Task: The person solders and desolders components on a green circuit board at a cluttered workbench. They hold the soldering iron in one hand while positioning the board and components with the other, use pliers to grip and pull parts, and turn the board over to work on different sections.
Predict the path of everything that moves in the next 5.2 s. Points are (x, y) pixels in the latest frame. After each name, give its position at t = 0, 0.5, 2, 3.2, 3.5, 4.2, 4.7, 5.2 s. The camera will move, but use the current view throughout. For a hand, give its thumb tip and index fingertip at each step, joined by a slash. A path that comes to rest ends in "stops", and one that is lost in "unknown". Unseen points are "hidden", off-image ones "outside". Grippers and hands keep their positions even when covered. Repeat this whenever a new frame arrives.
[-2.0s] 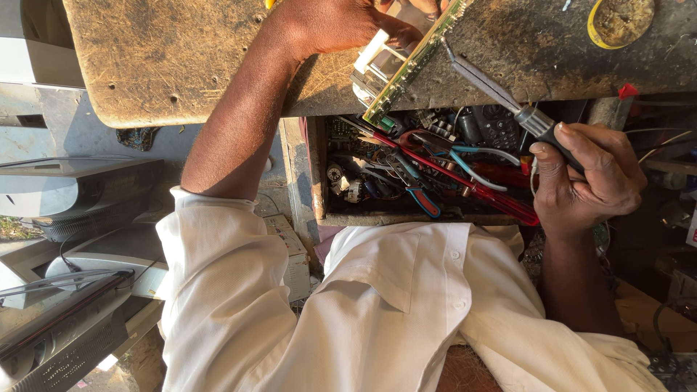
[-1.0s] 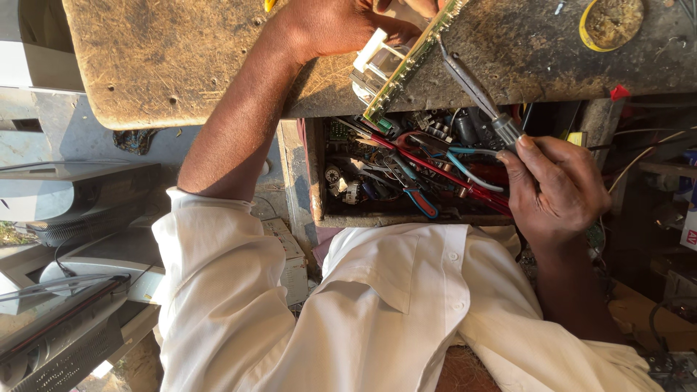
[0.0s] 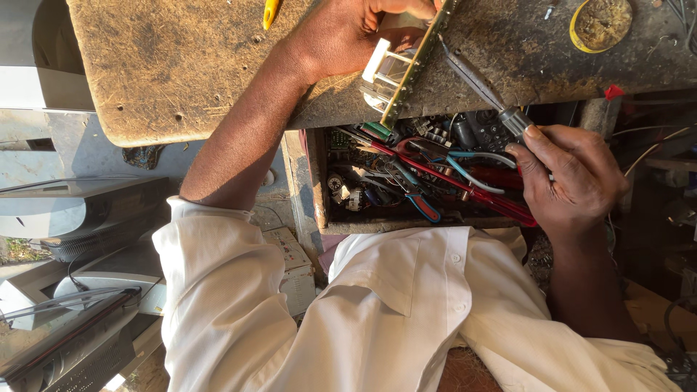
green circuit board: (409, 65) (407, 66) (406, 58) (397, 57) (396, 56) (396, 51) (406, 48) (406, 50)
left hand: (415, 49)/(434, 19) (415, 44)/(428, 21) (411, 40)/(424, 17) (407, 37)/(427, 12) (412, 38)/(429, 22) (404, 33)/(422, 14) (388, 23)/(376, 17) (393, 29)/(378, 21)
right hand: (510, 145)/(528, 131) (513, 140)/(539, 127) (514, 134)/(540, 122) (506, 139)/(532, 123) (511, 136)/(536, 123) (511, 137)/(530, 129) (509, 138)/(533, 129) (506, 141)/(528, 134)

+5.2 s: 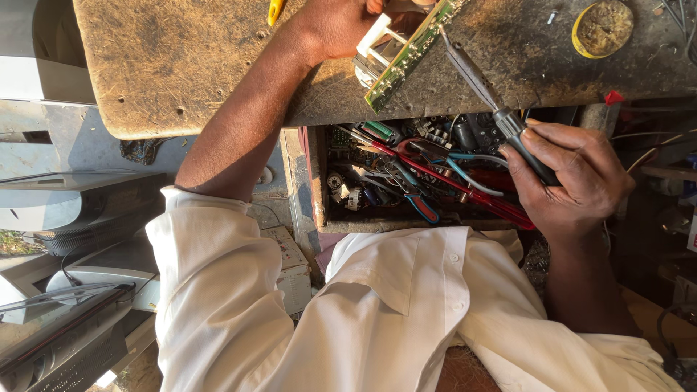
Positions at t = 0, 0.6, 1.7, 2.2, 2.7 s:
green circuit board: (407, 52) (399, 50) (383, 41) (441, 9) (442, 7)
left hand: (395, 31)/(381, 22) (398, 38)/(427, 3) unknown
right hand: (506, 144)/(528, 137) (502, 143)/(523, 136) outside unknown

